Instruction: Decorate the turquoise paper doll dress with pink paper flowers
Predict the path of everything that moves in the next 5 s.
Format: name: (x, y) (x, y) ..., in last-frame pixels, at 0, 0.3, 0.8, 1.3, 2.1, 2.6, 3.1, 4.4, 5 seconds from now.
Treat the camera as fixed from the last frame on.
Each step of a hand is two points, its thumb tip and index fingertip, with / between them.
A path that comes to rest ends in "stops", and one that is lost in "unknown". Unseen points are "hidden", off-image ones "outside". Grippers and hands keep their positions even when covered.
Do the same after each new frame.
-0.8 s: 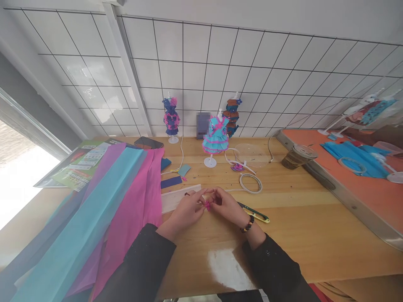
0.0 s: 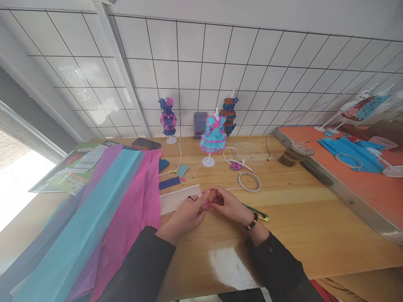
pink paper flower: (207, 203) (208, 202) (214, 194) (213, 193) (198, 192) (196, 189) (185, 184) (193, 189) (196, 191)
pink paper flower: (207, 206) (208, 204) (207, 204) (208, 206) (207, 205) (207, 203) (197, 196) stops
left hand: (203, 211)/(210, 192) (204, 211)/(211, 192) (205, 211)/(211, 194) (199, 200)/(201, 186) (195, 195)/(190, 177) (195, 192)/(189, 177) (185, 185)/(178, 175) (192, 191)/(186, 177) (196, 193)/(191, 178)
right hand: (211, 204)/(208, 193) (212, 203)/(207, 192) (216, 195)/(215, 184) (216, 191)/(218, 182) (212, 204)/(206, 189) (212, 203)/(207, 186) (201, 196)/(194, 180) (203, 191)/(203, 182) (200, 192)/(200, 181)

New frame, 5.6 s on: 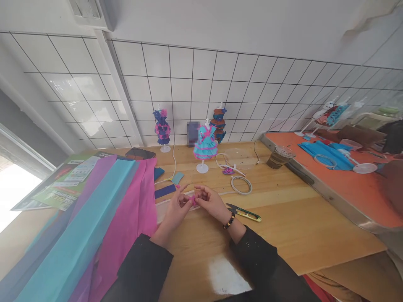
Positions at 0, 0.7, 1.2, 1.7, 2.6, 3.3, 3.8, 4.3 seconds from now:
pink paper flower: (195, 202) (202, 217) (203, 217) (203, 217) (203, 217) (203, 217) (203, 217) hidden
left hand: (194, 199)/(188, 185) (192, 198)/(187, 186) (192, 197)/(189, 187) (189, 195)/(186, 186) (190, 195)/(185, 185) (190, 195)/(186, 186) (202, 201)/(202, 206) (212, 208)/(208, 211)
right hand: (196, 200)/(195, 187) (209, 213)/(199, 206) (223, 167)/(221, 158) (223, 168)/(223, 158) (243, 197)/(238, 189) (206, 196)/(205, 197) (215, 201)/(211, 203) (216, 208)/(211, 209)

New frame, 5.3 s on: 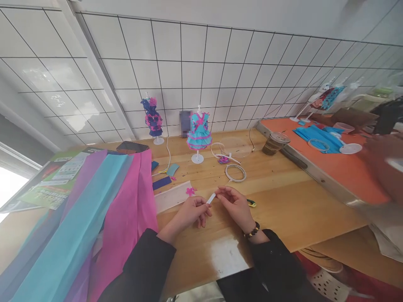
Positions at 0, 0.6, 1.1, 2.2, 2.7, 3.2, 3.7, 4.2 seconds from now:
black thread snips: hidden hidden hidden (234, 197) (236, 198) (225, 195) stops
left hand: (211, 206)/(210, 209) (219, 199)/(215, 188) (220, 201)/(217, 190) (215, 192)/(215, 197) (217, 196)/(214, 191) (218, 199)/(217, 193) (217, 202)/(219, 195) (217, 203)/(219, 196)
right hand: (219, 196)/(219, 190) (219, 196)/(219, 189) (223, 192)/(222, 184) (238, 197)/(236, 188) (245, 201)/(237, 195) (228, 200)/(226, 197) (225, 199)/(226, 199) (225, 200)/(226, 198)

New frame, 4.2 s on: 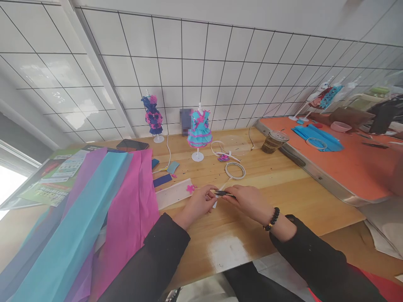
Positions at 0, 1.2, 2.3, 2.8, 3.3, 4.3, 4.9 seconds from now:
thin white tape roll: (235, 170) (235, 170) (235, 170) (235, 170) (235, 170) (249, 168) (249, 168)
black thread snips: (224, 194) (225, 196) (227, 206) (237, 201) stops
small white tape piece: hidden (211, 193) (211, 190) (199, 185) (186, 180) (188, 182) (188, 183)
left hand: (218, 199)/(219, 192) (216, 199)/(214, 182) (218, 196)/(211, 177) (207, 187)/(200, 171) (191, 184)/(189, 175) (186, 186)/(190, 181) (190, 188)/(194, 184)
right hand: (225, 197)/(226, 195) (228, 200)/(226, 194) (233, 210)/(228, 201) (241, 198)/(236, 193) (239, 178)/(238, 179) (196, 184)/(193, 181) (197, 184)/(193, 180)

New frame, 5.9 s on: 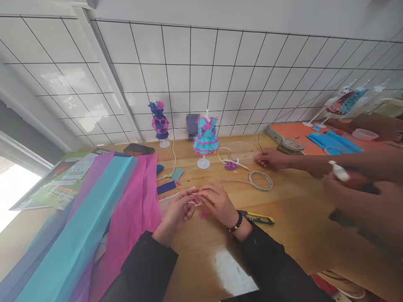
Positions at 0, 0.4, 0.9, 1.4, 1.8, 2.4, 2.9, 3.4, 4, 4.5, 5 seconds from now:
left hand: (195, 196)/(198, 192) (196, 194)/(197, 202) (195, 192)/(198, 199) (190, 189)/(196, 190) (191, 190)/(203, 197) (190, 191)/(200, 201) (187, 189)/(201, 199) (192, 192)/(202, 212) (190, 191)/(206, 209) (187, 189)/(203, 207) (184, 188)/(202, 202)
right hand: (202, 197)/(198, 197) (201, 197)/(197, 195) (202, 196)/(196, 192) (203, 194)/(198, 189) (200, 199)/(198, 189) (200, 198)/(196, 196) (200, 196)/(197, 197) (198, 200)/(201, 203) (198, 202)/(201, 202) (198, 202)/(198, 201) (198, 202)/(196, 199)

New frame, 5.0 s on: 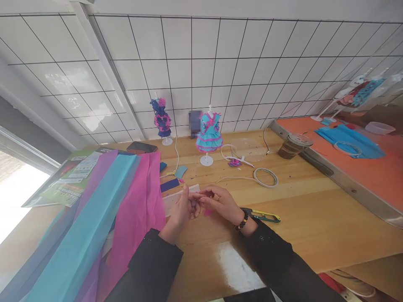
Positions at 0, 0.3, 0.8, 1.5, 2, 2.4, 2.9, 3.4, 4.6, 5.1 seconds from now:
small white tape piece: (195, 194) (194, 193) (195, 194) (197, 194) (195, 190) (199, 191) (199, 190) (202, 192) (228, 168) (216, 132)
left hand: (187, 186)/(205, 199) (184, 184)/(203, 195) (189, 188)/(204, 199) (187, 187)/(203, 195) (190, 186)/(201, 194) (201, 194)/(203, 195) (200, 193)/(202, 196) (201, 196)/(203, 197) (206, 162)/(201, 155) (209, 154)/(209, 158)
right hand: (201, 199)/(200, 196) (203, 198)/(199, 194) (203, 198)/(199, 196) (206, 190)/(200, 193) (204, 192)/(197, 189) (204, 193)/(196, 189) (204, 193)/(196, 188) (206, 194)/(201, 182) (229, 168)/(231, 165) (219, 133)/(220, 133)

